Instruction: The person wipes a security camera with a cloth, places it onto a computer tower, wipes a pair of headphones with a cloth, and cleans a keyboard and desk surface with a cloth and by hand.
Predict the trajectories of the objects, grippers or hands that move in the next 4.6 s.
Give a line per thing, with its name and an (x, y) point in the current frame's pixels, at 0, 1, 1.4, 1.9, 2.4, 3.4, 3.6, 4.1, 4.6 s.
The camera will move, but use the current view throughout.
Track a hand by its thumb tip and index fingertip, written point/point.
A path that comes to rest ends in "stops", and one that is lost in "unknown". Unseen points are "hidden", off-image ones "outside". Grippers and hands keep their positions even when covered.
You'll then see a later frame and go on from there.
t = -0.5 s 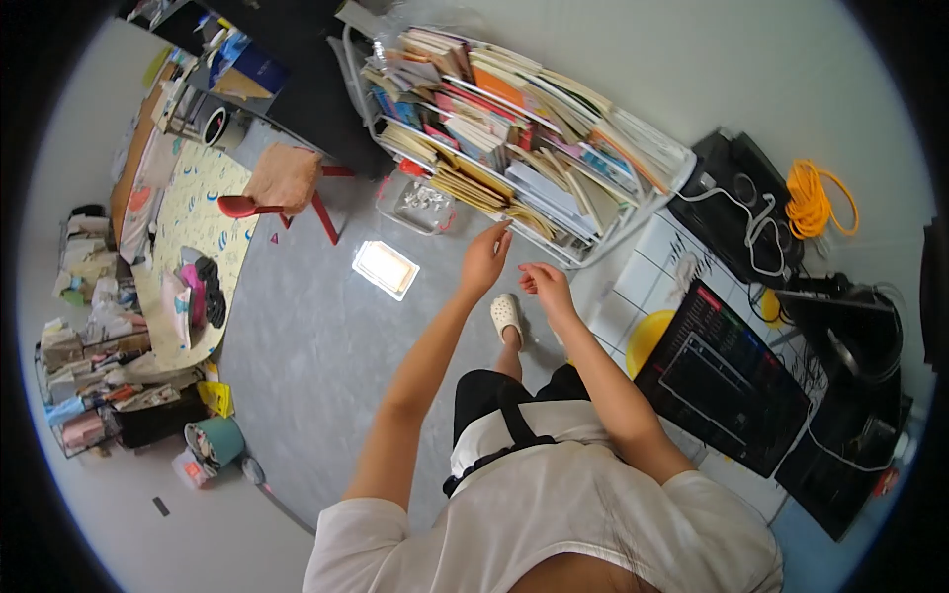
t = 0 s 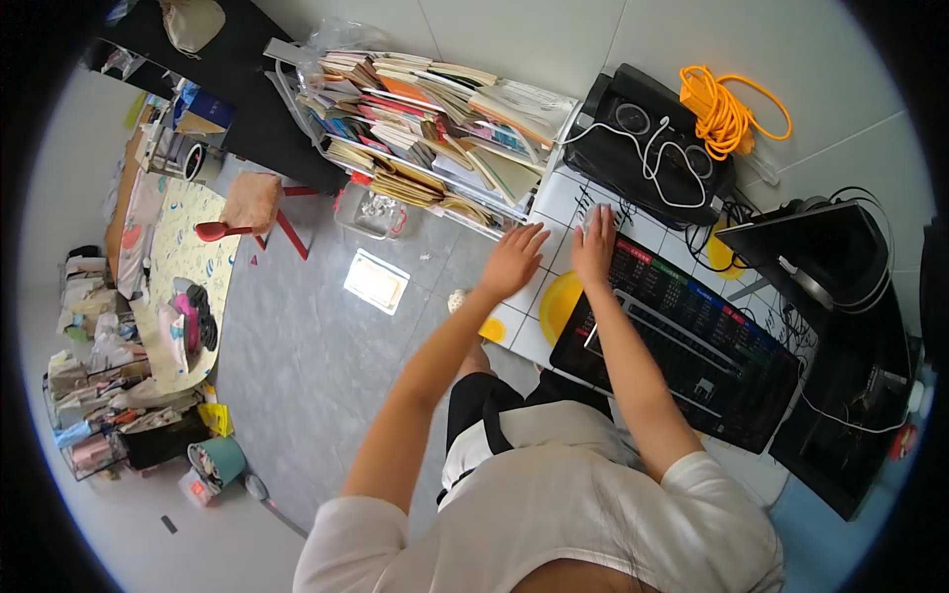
small white cloth: (593, 219) hidden hidden hidden (546, 274) (571, 213) (573, 215) (598, 211) (567, 217)
left hand: (543, 258)/(551, 233) (494, 309)/(494, 291) (510, 318)/(512, 299) (532, 329)/(529, 310) (542, 328)/(537, 310) (531, 340)/(526, 323) (531, 342)/(525, 324) stops
right hand: (583, 229)/(599, 206) (526, 252)/(524, 235) (544, 274)/(559, 242) (574, 237)/(590, 206) (565, 284)/(548, 270) (560, 244)/(555, 215) (560, 246)/(556, 217) (557, 239)/(580, 203) (566, 224)/(573, 199)

